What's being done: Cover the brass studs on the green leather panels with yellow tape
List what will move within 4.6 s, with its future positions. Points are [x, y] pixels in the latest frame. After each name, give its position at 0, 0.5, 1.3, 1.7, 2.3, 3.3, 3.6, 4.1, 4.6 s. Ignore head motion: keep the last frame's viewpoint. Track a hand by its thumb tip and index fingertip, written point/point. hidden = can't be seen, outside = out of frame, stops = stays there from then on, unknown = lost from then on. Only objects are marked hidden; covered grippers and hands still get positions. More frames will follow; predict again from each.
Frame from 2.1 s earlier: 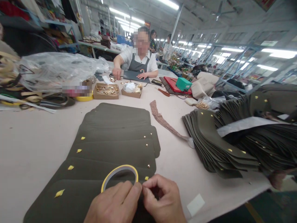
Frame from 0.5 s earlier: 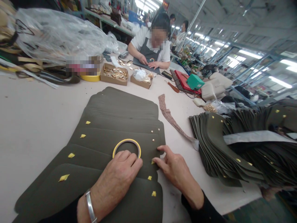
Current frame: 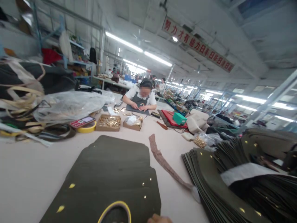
yellow tape roll: hidden hidden [125, 205] [125, 204] [121, 201] [121, 203] [121, 198] [125, 205] [123, 201]
right hand: outside outside/[145, 221] [145, 220]/[136, 221] [149, 213]/[143, 220] [149, 195]/[149, 200] [147, 194]/[143, 198] [148, 200]/[144, 205] [147, 216]/[140, 210] [143, 213]/[137, 218]

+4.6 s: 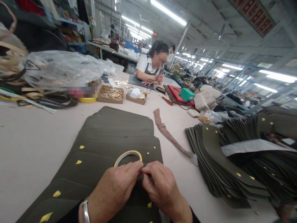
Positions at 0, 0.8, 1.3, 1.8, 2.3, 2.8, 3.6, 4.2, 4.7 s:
yellow tape roll: [128, 162] [129, 155] [129, 155] [128, 155] [127, 154] [127, 157] [131, 161] [133, 161] [129, 158]
small piece of yellow tape: hidden hidden hidden hidden hidden hidden hidden [161, 163] [155, 166]
left hand: [137, 173]/[142, 172] [137, 168]/[139, 170] [138, 168]/[139, 170] [138, 168]/[138, 170] [136, 164]/[138, 167] [136, 169]/[137, 173] [139, 174]/[146, 166] [144, 172]/[144, 175] [141, 169]/[144, 168]
right hand: [147, 172]/[141, 176] [151, 152]/[151, 150] [150, 152]/[148, 151] [153, 149]/[151, 149] [148, 153]/[146, 157] [153, 155]/[149, 153] [149, 175]/[142, 178] [160, 161]/[159, 164] [157, 165]/[155, 170]

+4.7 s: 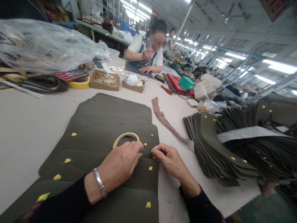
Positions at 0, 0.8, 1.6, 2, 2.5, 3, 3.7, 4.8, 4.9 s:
yellow tape roll: [126, 144] [120, 176] [120, 166] [118, 165] [118, 166] [115, 169] [134, 154] [132, 162] [133, 157]
small piece of yellow tape: [152, 152] [151, 156] [150, 168] [147, 168] [143, 168] hidden hidden hidden hidden
left hand: [139, 154]/[142, 153] [116, 219]/[139, 183] [131, 191]/[141, 169] [132, 189]/[140, 168] [132, 190]/[139, 170] [127, 188]/[136, 179] [145, 164]/[155, 157] [144, 168]/[146, 172] [146, 166]/[147, 174]
right hand: [154, 150]/[152, 155] [153, 156]/[151, 159] [152, 169]/[150, 172] [147, 170]/[144, 174] [149, 166]/[145, 160] [145, 169]/[143, 172] [154, 162]/[148, 154] [155, 171]/[151, 174] [156, 167]/[153, 171]

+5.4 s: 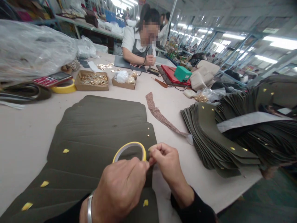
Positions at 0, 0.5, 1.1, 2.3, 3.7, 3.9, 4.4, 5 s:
yellow tape roll: [130, 157] [127, 146] [127, 149] [126, 150] [126, 150] [125, 150] [124, 147] [130, 155]
small piece of yellow tape: [150, 149] [156, 154] [149, 165] [148, 166] hidden hidden hidden hidden
left hand: [145, 170]/[147, 175] [138, 157]/[140, 160] [138, 160]/[141, 164] [136, 161]/[140, 164] [137, 161]/[139, 164] [137, 160]/[140, 164] [137, 156]/[148, 140] [142, 166]/[148, 145]
right hand: [151, 150]/[152, 155] [157, 153]/[157, 159] [153, 166]/[152, 170] [153, 165]/[153, 169] [153, 165]/[153, 171] [154, 163]/[151, 169] [153, 164]/[149, 166] [150, 167]/[143, 165]

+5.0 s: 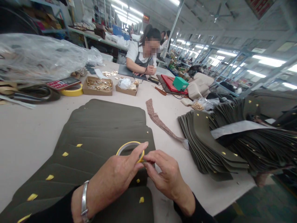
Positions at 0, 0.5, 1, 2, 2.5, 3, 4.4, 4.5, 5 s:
yellow tape roll: [130, 153] [131, 143] [128, 144] [127, 145] [118, 134] [126, 140] stops
small piece of yellow tape: hidden hidden hidden hidden hidden hidden [152, 145] [151, 151] [148, 154]
left hand: [140, 164]/[147, 145] [142, 150]/[142, 154] [136, 156]/[138, 157] [135, 158]/[137, 160] [125, 141]/[129, 142] [134, 147]/[140, 138] [137, 150]/[138, 153] stops
right hand: [148, 165]/[142, 162] [152, 151]/[147, 153] [149, 144]/[149, 147] [149, 150]/[145, 151] [149, 146]/[147, 148] [149, 148]/[145, 146] [152, 144]/[152, 148] [151, 149]/[152, 152] [151, 154]/[149, 155]

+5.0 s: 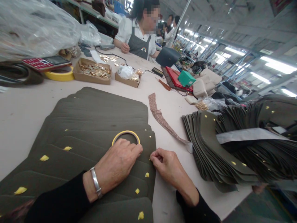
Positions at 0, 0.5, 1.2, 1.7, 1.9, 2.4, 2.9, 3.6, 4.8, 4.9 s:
yellow tape roll: [126, 142] [125, 143] [129, 145] [132, 145] [129, 145] [127, 139] [127, 140] [116, 128] [128, 137] [128, 143]
small piece of yellow tape: [150, 158] [149, 160] [148, 168] stops
small piece of yellow tape: hidden hidden hidden hidden hidden [150, 144] [147, 144] hidden [147, 153] hidden
left hand: [136, 154]/[137, 159] [139, 153]/[138, 158] [140, 155]/[151, 139] [140, 156]/[144, 156] [141, 154]/[141, 159] [136, 154]/[138, 157] [136, 155]/[138, 157] [126, 139]/[129, 141] [137, 148]/[144, 137] [140, 152]/[148, 136]
right hand: [153, 158]/[150, 159] [155, 162]/[150, 164] [153, 155]/[148, 152] [152, 157]/[146, 160] [151, 155]/[147, 158] [151, 143]/[150, 145] [150, 143]/[149, 140] [149, 143]/[147, 144] [153, 152]/[149, 148] [152, 153]/[147, 146]

